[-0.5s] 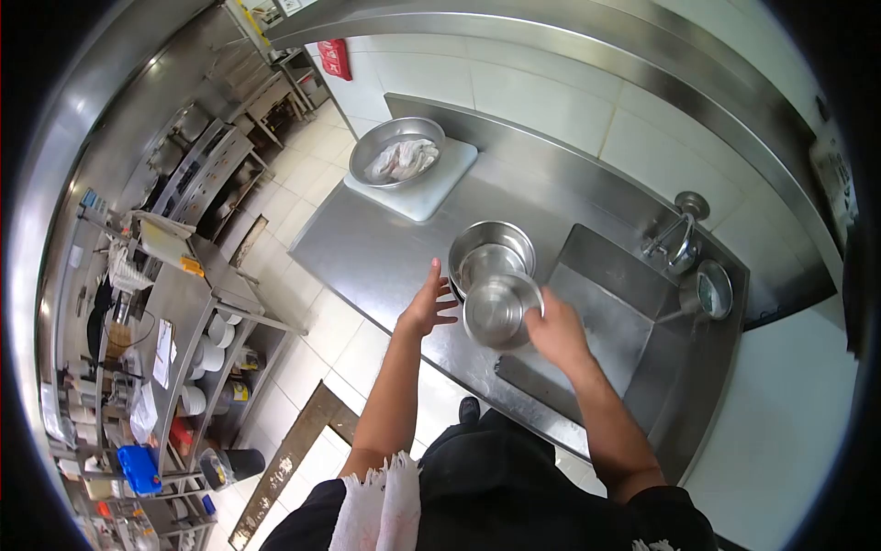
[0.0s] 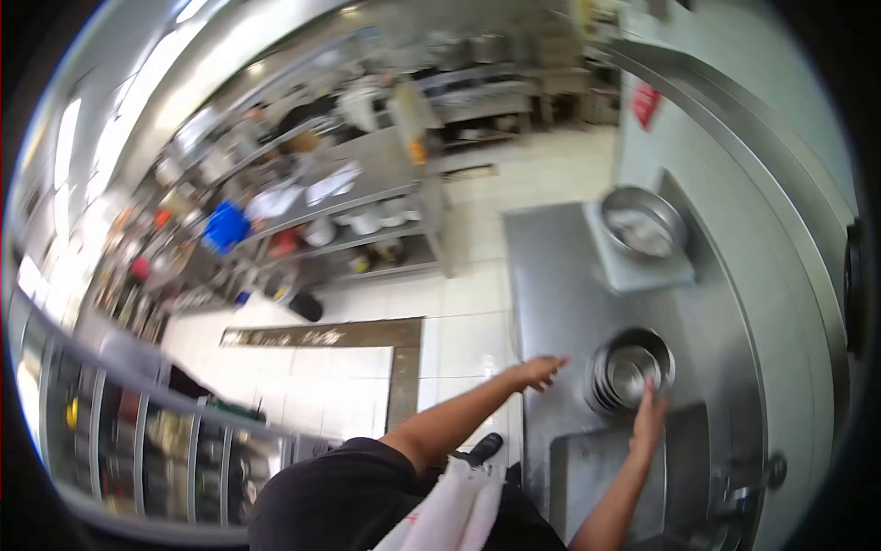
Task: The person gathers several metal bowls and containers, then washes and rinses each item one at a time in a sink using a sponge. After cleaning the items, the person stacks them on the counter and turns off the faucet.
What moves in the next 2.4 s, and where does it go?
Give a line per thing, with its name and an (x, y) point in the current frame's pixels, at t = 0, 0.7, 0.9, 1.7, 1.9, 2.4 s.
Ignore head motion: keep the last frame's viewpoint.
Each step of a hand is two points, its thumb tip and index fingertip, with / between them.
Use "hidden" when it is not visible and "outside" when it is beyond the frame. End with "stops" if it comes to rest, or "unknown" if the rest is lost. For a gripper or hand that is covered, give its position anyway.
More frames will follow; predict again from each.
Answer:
small steel bowl: (629, 376) (614, 394) (577, 365) (449, 302) (439, 308) (408, 294)
stack of nested steel bowls: (632, 369) (601, 389) (561, 362) (442, 309) (434, 313) (404, 296)
left hand: (564, 357)/(559, 366) (375, 448)/(373, 449) (345, 410)/(348, 414) (134, 362)/(134, 351) (144, 328)/(149, 314) (159, 267)/(165, 251)
right hand: (651, 383)/(665, 388) (607, 413)/(611, 400) (562, 380)/(571, 367) (447, 321)/(440, 322) (439, 319)/(436, 321) (409, 298)/(412, 301)

